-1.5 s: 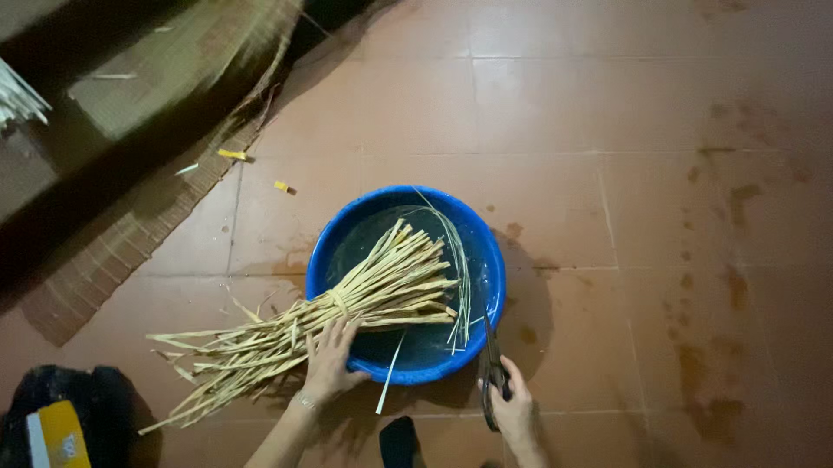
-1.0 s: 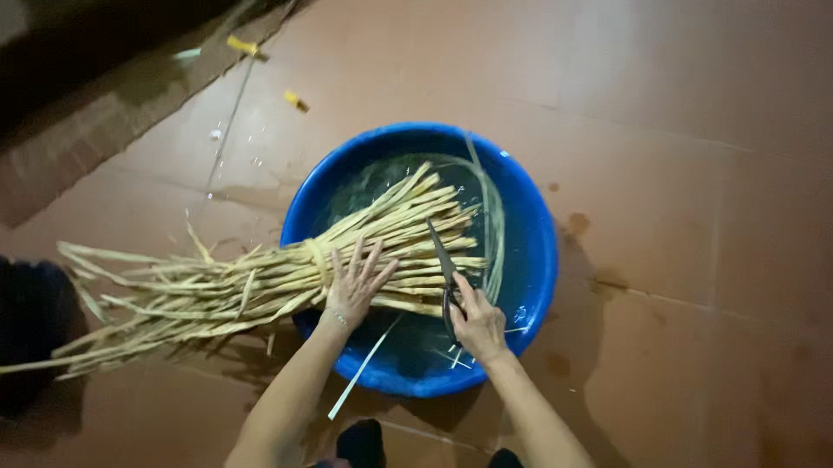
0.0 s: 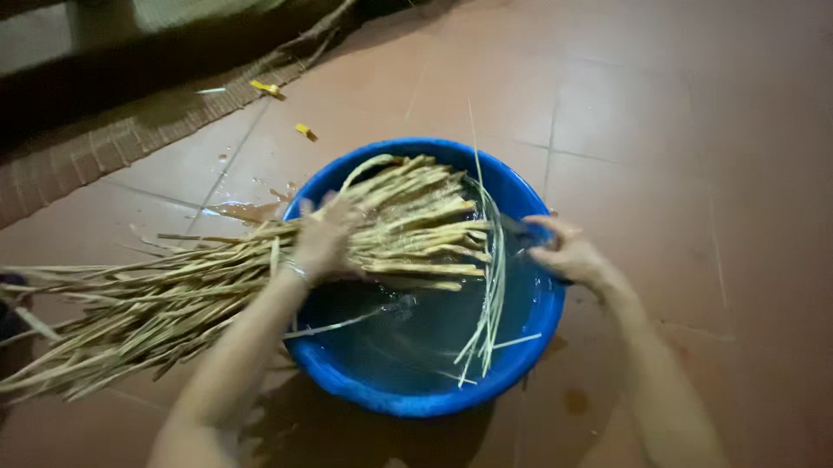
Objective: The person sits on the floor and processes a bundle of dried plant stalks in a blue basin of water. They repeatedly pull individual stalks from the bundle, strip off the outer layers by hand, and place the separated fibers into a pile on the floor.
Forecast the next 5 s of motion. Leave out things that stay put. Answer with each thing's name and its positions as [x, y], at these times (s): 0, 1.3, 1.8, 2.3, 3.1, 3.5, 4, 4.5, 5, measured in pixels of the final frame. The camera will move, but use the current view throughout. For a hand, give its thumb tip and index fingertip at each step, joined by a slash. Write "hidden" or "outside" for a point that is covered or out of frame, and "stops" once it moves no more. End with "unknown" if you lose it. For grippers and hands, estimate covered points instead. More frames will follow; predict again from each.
large bundle of dried stalks: [306, 250] [290, 280] [297, 270] [287, 268] [293, 275] [290, 272] [282, 267] stops
black scissors: [531, 234] [562, 276] stops
dried stalk binding tie: [327, 233] [327, 233] [327, 233] [327, 233] [323, 260] [323, 259] [326, 265] [343, 254] [323, 263]
left hand: [362, 274]/[369, 205] [331, 292]/[353, 262] [337, 283]/[354, 257] [281, 315]/[283, 247] [277, 270]/[276, 250] [315, 270]/[318, 256] [322, 278]/[321, 266] [325, 268]/[334, 251] [320, 248]/[322, 244]
right hand: [533, 254]/[527, 225] [389, 291]/[380, 231] [398, 284]/[365, 258] [406, 258]/[378, 244] [337, 278]/[336, 265] [339, 271]/[331, 261] [341, 269]/[334, 263] [375, 220]/[376, 212] [338, 279]/[344, 272]

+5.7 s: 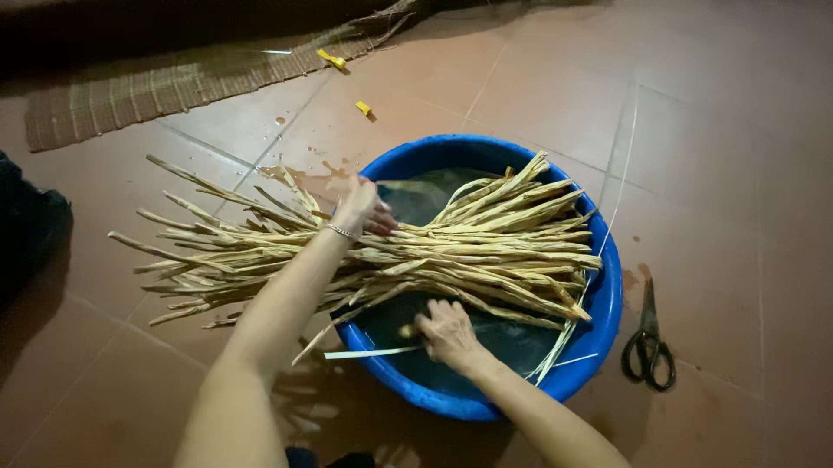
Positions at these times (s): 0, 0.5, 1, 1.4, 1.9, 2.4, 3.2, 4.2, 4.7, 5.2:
large bundle of dried stalks: [384, 256] [389, 254] [426, 243] [423, 239] [414, 242] [468, 250] [461, 253] [424, 251] [409, 236] [409, 228]
bunch of thin pale fiber strips: [564, 338] [564, 338] [564, 338] [564, 338] [564, 338] [564, 338] [564, 338] [593, 328] [599, 330] [577, 293]
left hand: [373, 187]/[373, 187] [375, 316]/[405, 248] [401, 275]/[418, 248] [369, 246]/[406, 216] [299, 305]/[304, 288] [395, 210]/[353, 161] [371, 210]/[385, 189] [436, 321]/[488, 284] [433, 251]/[460, 207] [431, 256]/[450, 210]
right hand: [426, 337]/[422, 324] [456, 320]/[449, 257] [453, 291]/[457, 254] [462, 296]/[461, 247] [354, 261]/[371, 192] [384, 271]/[391, 243] [372, 299]/[374, 263] [589, 268]/[604, 259] [576, 283]/[612, 250] [568, 272]/[580, 243]

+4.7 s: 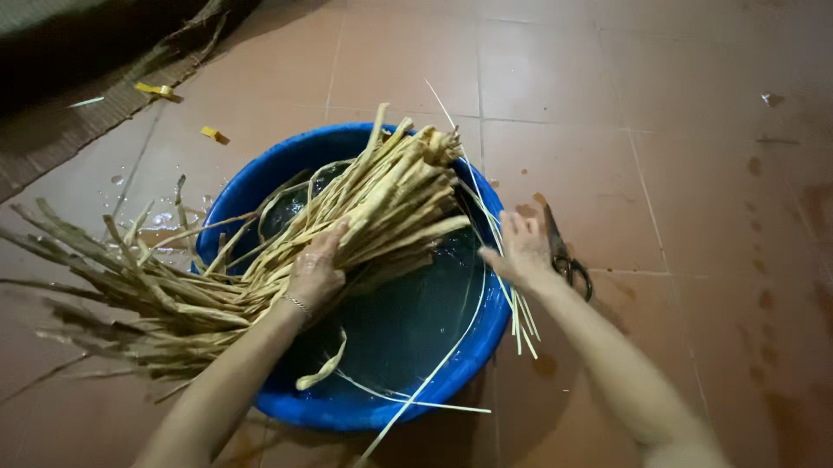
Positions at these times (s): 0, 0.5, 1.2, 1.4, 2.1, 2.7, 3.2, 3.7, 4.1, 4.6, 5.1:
large bundle of dried stalks: [299, 266] [293, 260] [291, 262] [302, 256] [322, 237] [300, 268] [283, 256] [290, 258] [279, 273] stops
bunch of thin pale fiber strips: [514, 292] [488, 262] [696, 165] outside [710, 268] [638, 278] stops
small handful of dried stalks: hidden hidden hidden hidden hidden hidden hidden hidden [425, 304] [401, 296] [404, 297]
left hand: [334, 271]/[345, 217] [331, 279]/[334, 225] [325, 300]/[360, 265] [326, 295]/[355, 266] [316, 313]/[344, 265] [339, 301]/[375, 275] [327, 303]/[366, 282] [343, 311]/[355, 275] [416, 300]/[410, 288] [406, 295]/[413, 308] [422, 288]/[424, 282]
right hand: [483, 254]/[505, 211] [475, 242]/[476, 212] [591, 214]/[595, 200] [631, 257]/[637, 245] [635, 342]/[642, 329] [517, 285]/[509, 256] [408, 312]/[393, 272] [441, 259]/[434, 259] [425, 296]/[417, 286] [427, 252]/[414, 254] [424, 247]/[417, 252]

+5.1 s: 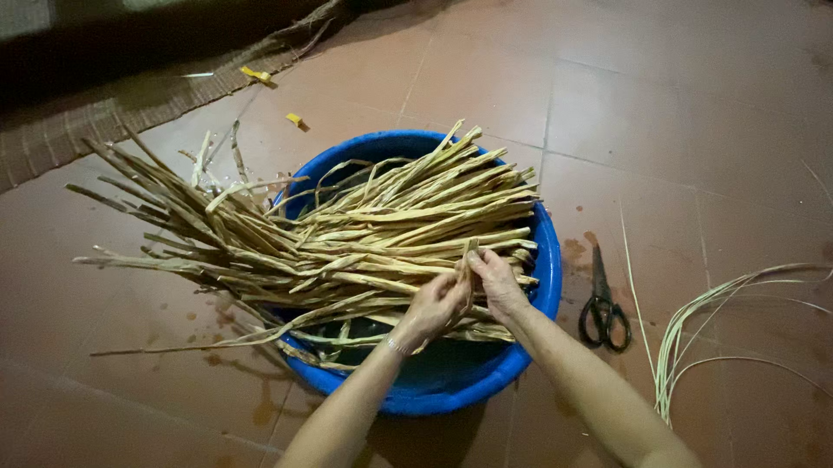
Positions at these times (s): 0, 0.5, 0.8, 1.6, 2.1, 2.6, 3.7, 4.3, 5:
small handful of dried stalks: [442, 296] [449, 300] [477, 283] [513, 307] [507, 310] [423, 333] [437, 329] [430, 332] [429, 327]
left hand: [461, 290]/[464, 286] [478, 257]/[475, 269] [495, 259]/[489, 271] [496, 333]/[484, 341] [441, 358]/[437, 361] [378, 345]/[394, 284] [441, 333]/[439, 331] [441, 309]/[442, 310] [463, 304]/[460, 305]
right hand: [470, 253]/[462, 257] [479, 237]/[470, 246] [502, 216]/[493, 225] [588, 210]/[581, 215] [647, 208]/[637, 210] [487, 318]/[484, 309] [470, 322]/[464, 313] [462, 299]/[462, 297] [467, 289]/[463, 291]

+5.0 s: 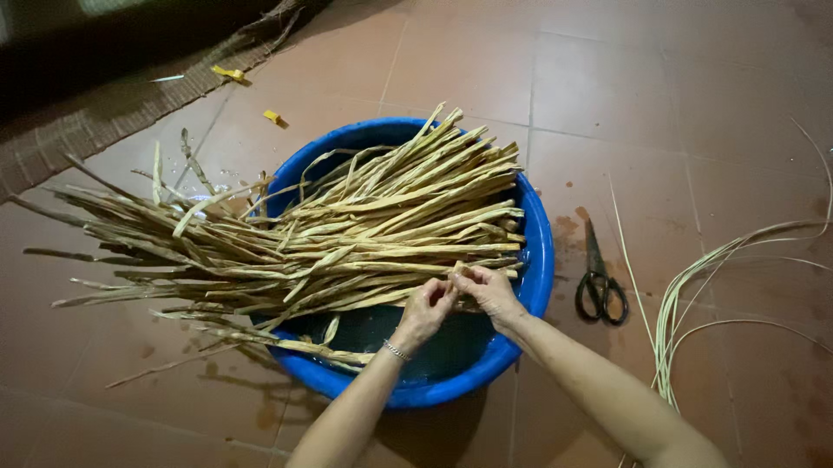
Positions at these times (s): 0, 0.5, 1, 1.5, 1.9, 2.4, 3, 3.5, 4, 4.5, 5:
small handful of dried stalks: [423, 319] [421, 323] [426, 327] [427, 337] [423, 328] [420, 330] [437, 358] [435, 355] [430, 344] [421, 327] [408, 319]
left hand: [455, 292]/[452, 294] [457, 299]/[451, 293] [450, 303]/[448, 310] [457, 313]/[448, 316] [395, 352]/[396, 351] [409, 301]/[399, 303] [445, 303]/[442, 311] [446, 288]/[448, 293] [462, 293]/[456, 299] [400, 328]/[397, 334] [302, 295]/[307, 292]
right hand: [458, 277]/[454, 280] [454, 292]/[464, 269] [476, 263]/[470, 271] [464, 281]/[469, 283] [479, 270]/[481, 259] [499, 265]/[481, 262] [471, 293]/[465, 296] [484, 257]/[478, 261] [465, 279]/[461, 280] [500, 242]/[500, 241] [501, 246]/[498, 238]

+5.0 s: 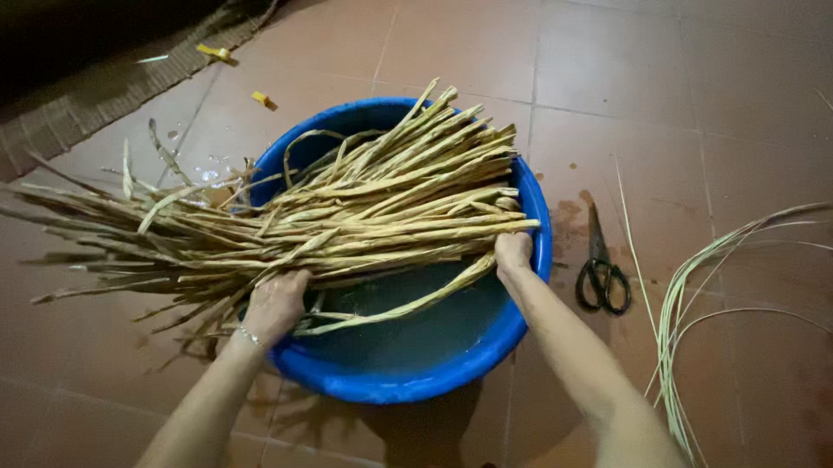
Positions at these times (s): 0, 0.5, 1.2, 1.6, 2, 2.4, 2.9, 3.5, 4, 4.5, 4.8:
small handful of dried stalks: [410, 308] [421, 355] [428, 346] [437, 341] [437, 334] [428, 326] [431, 342] [441, 336] [442, 341] [441, 333] [428, 339]
left hand: [300, 286]/[305, 283] [347, 333]/[340, 330] [436, 305]/[433, 310] [463, 267]/[461, 272] [464, 285]/[457, 300] [388, 332]/[381, 331] [424, 289]/[426, 275] [449, 263]/[446, 261] [469, 270]/[461, 275] [426, 310]/[420, 315] [358, 330]/[356, 333]
right hand: [505, 234]/[502, 226] [473, 281]/[468, 273] [474, 264]/[469, 263] [469, 266]/[461, 265] [474, 264]/[473, 268] [498, 238]/[498, 239] [480, 267]/[478, 265] [482, 255]/[477, 258] [473, 260]/[472, 259] [470, 253]/[477, 257] [483, 244]/[492, 250]

